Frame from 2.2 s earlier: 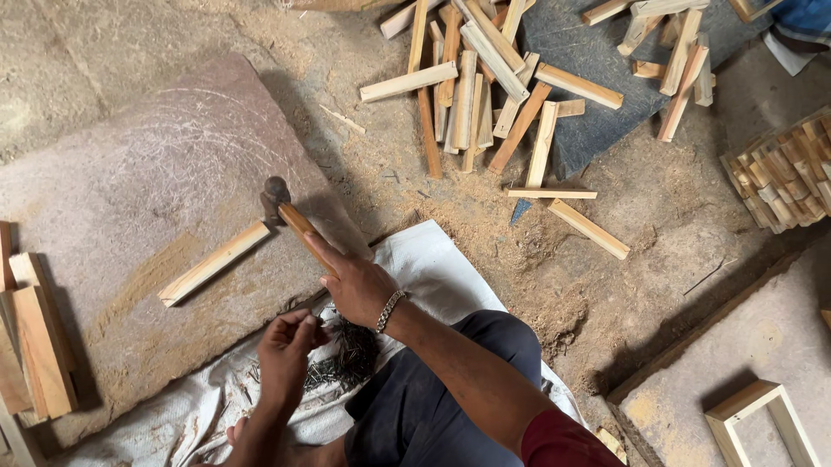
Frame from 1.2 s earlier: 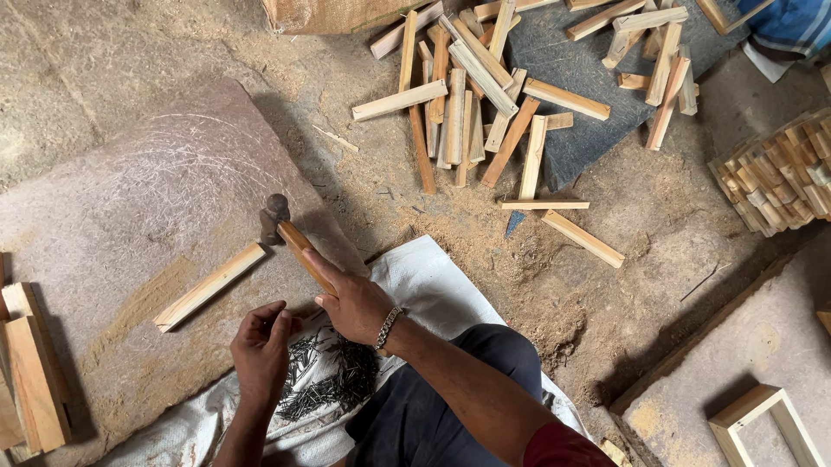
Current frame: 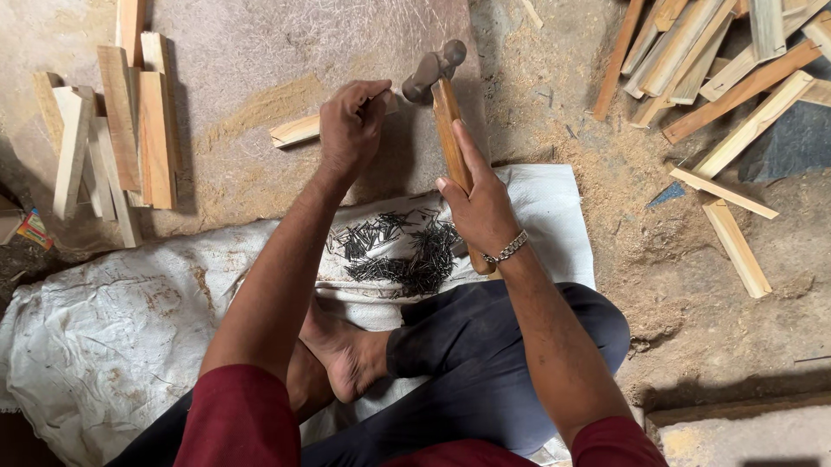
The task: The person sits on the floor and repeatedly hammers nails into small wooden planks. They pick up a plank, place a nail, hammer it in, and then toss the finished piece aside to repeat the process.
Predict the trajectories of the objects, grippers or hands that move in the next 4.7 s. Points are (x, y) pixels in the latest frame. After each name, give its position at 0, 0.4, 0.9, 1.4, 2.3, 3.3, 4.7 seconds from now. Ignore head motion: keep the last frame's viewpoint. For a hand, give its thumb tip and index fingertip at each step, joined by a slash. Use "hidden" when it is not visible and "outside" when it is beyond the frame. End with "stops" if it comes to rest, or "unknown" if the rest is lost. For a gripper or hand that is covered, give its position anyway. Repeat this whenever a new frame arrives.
ball-peen hammer with wooden handle: (453, 145) (451, 145) (433, 129) (446, 112) (448, 108) (446, 184) (466, 164)
pale yellow wooden plank: (316, 126) (316, 126) (320, 124) (321, 121) (318, 121) (416, 34) hidden
orange-brown wooden plank: (156, 139) (156, 139) (156, 139) (156, 139) (156, 139) (156, 139) (243, 96)
left hand: (384, 95)/(386, 89) (387, 94)/(388, 90) (395, 101)/(350, 56) (397, 101)/(345, 45) (383, 102)/(330, 52) (424, 48)/outside (235, 108)/(240, 107)
right hand: (440, 181)/(461, 118) (438, 182)/(459, 121) (432, 186)/(442, 131) (430, 182)/(450, 138) (434, 179)/(448, 136) (436, 185)/(469, 141) (452, 174)/(483, 133)

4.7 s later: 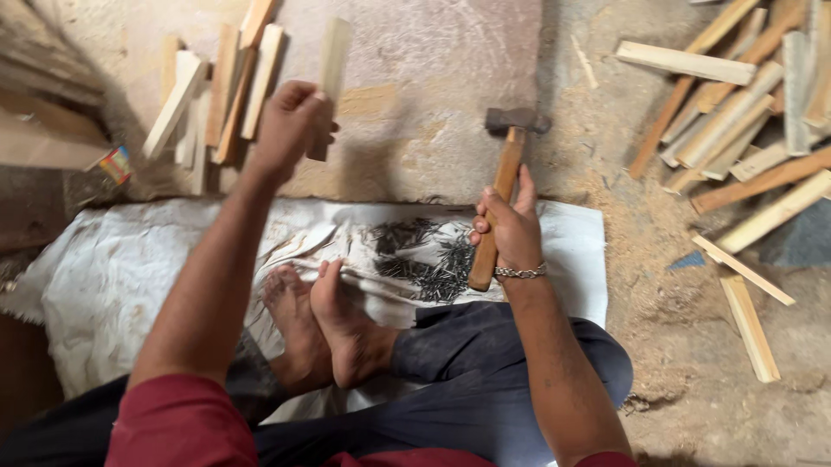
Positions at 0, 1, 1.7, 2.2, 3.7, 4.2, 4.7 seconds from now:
ball-peen hammer with wooden handle: (501, 188) (482, 198) (480, 198) (484, 205) (484, 205) (484, 205) (503, 190)
orange-brown wooden plank: (328, 91) (391, 127) (391, 127) (391, 127) (391, 127) (391, 127) (381, 128)
left hand: (321, 98)/(324, 98) (433, 288)/(432, 279) (431, 279)/(433, 271) (430, 265)/(433, 260) (431, 258)/(434, 253) (441, 108)/(446, 102) (448, 96)/(453, 93)
right hand: (489, 190)/(522, 164) (469, 196)/(506, 172) (468, 198)/(506, 176) (678, 234)/outside outside (462, 233)/(514, 206) (481, 210)/(488, 191)

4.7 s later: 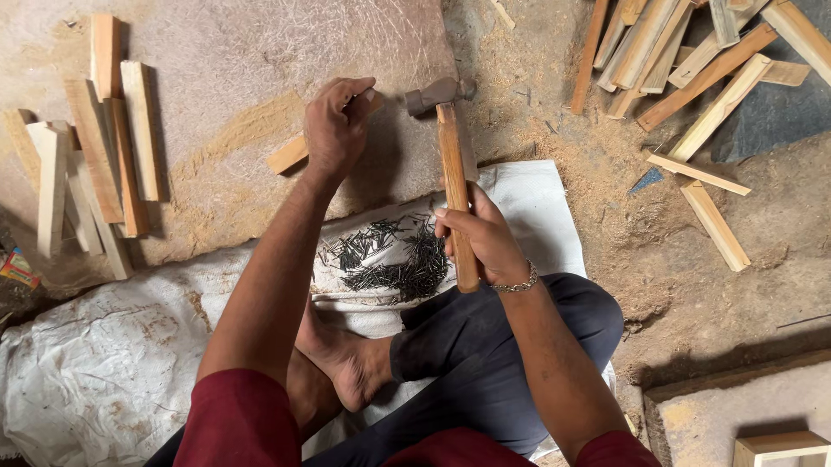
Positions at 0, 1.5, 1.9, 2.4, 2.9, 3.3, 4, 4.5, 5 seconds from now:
ball-peen hammer with wooden handle: (454, 179) (416, 129) (412, 141) (456, 161) (462, 155) (466, 158) (462, 150) (466, 162) (462, 163)
orange-brown wooden plank: (306, 145) (298, 146) (297, 149) (341, 122) (342, 152) (427, 130) (343, 144) stops
left hand: (365, 91)/(370, 86) (371, 103)/(323, 50) (360, 107)/(319, 52) (340, 70)/(323, 58) (310, 173)/(269, 164) (396, 145)/(396, 112) (415, 278)/(411, 264) (423, 285)/(419, 280) (401, 231)/(398, 221)
right hand: (439, 211)/(439, 183) (424, 197)/(434, 149) (422, 204)/(428, 153) (449, 191)/(469, 146) (456, 183)/(473, 139) (459, 181)/(475, 133) (450, 186)/(477, 131) (456, 192)/(478, 139) (454, 193)/(478, 143)

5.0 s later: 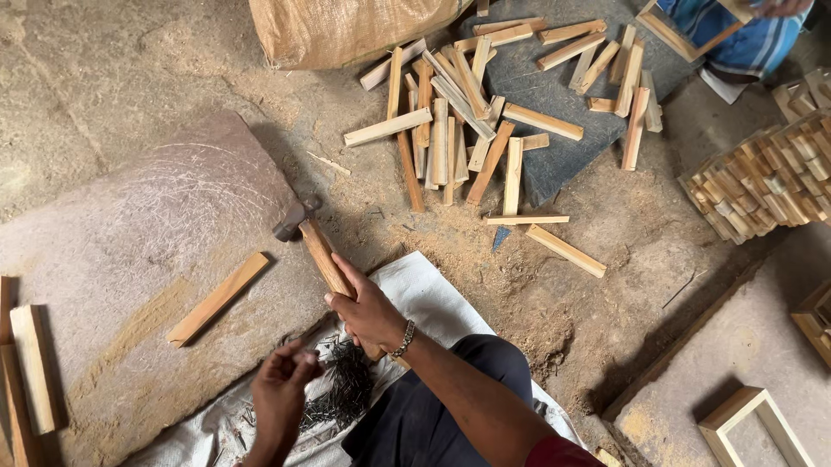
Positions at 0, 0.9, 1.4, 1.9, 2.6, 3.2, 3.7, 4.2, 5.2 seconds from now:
ball-peen hammer with wooden handle: (332, 275) (334, 262) (318, 259) (286, 259) (299, 271) (331, 286) (328, 285) (319, 286) (335, 276)
orange-brown wooden plank: (218, 298) (212, 302) (211, 302) (210, 302) (211, 302) (220, 272) (390, 91) stops
pale grey-tan wooden plank: outside outside outside outside outside outside outside (45, 362) (182, 285)
left hand: (308, 354)/(305, 347) (248, 250)/(256, 245) (260, 249)/(257, 242) (265, 250)/(215, 229) (245, 260)/(197, 236) (223, 284)/(192, 262) (269, 243)/(215, 203) (50, 344)/outside (161, 292)/(194, 274)
right hand: (330, 301)/(340, 256) (332, 289)/(342, 247) (326, 293)/(326, 246) (312, 307)/(303, 263) (330, 312)/(320, 278) (325, 307)/(337, 266) (317, 303)/(322, 299) (308, 304)/(316, 301) (332, 289)/(335, 287)

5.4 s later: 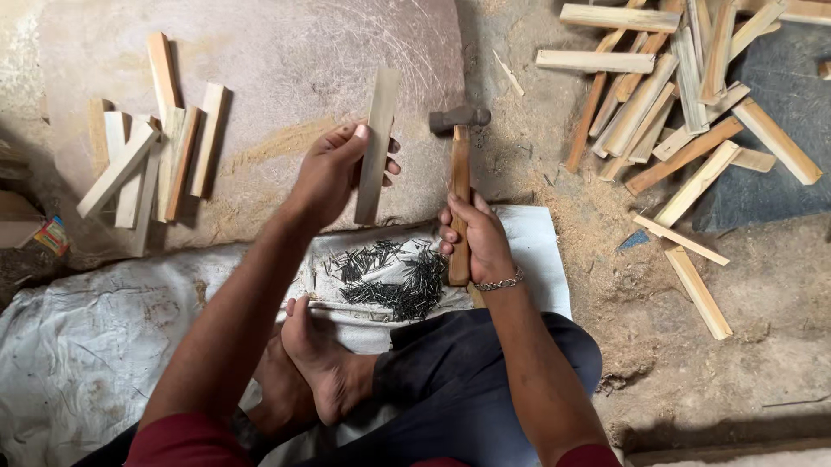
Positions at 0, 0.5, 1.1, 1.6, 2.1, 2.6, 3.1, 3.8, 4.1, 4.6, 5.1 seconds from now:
ball-peen hammer with wooden handle: (460, 189) (461, 187) (461, 188) (462, 186) (462, 185) (452, 194) (456, 188) (460, 186) (459, 183) (448, 163) (433, 152)
pale grey-tan wooden plank: (377, 145) (349, 154) (346, 156) (347, 182) (347, 152) (350, 152) (350, 152) (335, 155) (335, 153) (332, 152) (326, 151)
left hand: (365, 133)/(385, 128) (362, 160)/(368, 146) (347, 157)/(340, 158) (314, 188)/(286, 165) (348, 159)/(347, 149) (407, 309)/(406, 297) (401, 264)/(394, 261) (383, 125)/(391, 125) (387, 128)/(392, 126) (398, 133)/(393, 116) (399, 133)/(368, 94)
right hand: (451, 196)/(451, 194) (453, 195)/(451, 186) (450, 194)/(448, 181) (453, 194)/(450, 180) (455, 196)/(451, 182) (439, 201)/(441, 194) (443, 202)/(452, 195) (449, 195)/(448, 189) (449, 193)/(447, 184) (440, 198)/(467, 150) (426, 206)/(443, 162)

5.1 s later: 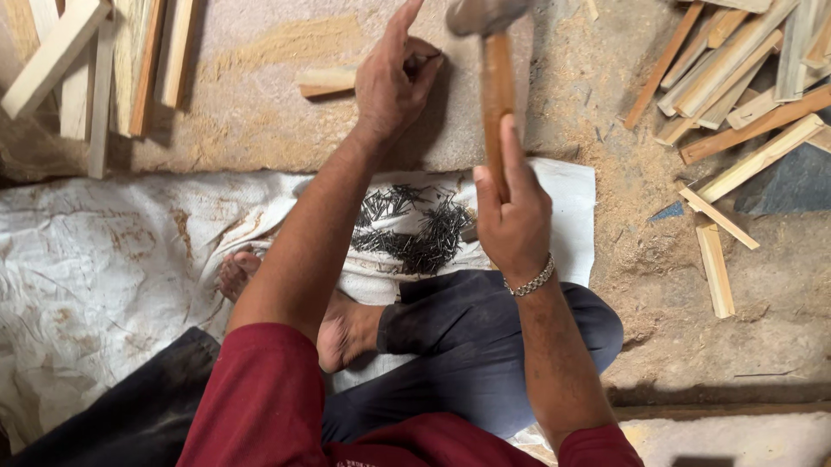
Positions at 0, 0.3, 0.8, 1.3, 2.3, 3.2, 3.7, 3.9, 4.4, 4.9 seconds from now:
ball-peen hammer with wooden handle: (499, 104) (489, 108) (490, 114) (520, 160) (516, 149) (502, 137) (504, 136) (504, 137) (507, 133) (506, 126)
pale grey-tan wooden plank: (353, 79) (355, 78) (365, 78) (390, 74) (378, 72) stops
left hand: (437, 59)/outside (437, 58)/outside (416, 61)/outside (414, 14)/(409, 12) (416, 87)/(410, 57) (433, 263)/(425, 252) (436, 233)/(434, 229) (425, 168)/(423, 155) (411, 107)/(414, 99) (414, 51)/(422, 33)
right hand: (477, 171)/(509, 118) (476, 172)/(505, 118) (476, 178)/(501, 122) (500, 187)/(537, 135) (496, 179)/(531, 125) (481, 173)/(517, 117) stops

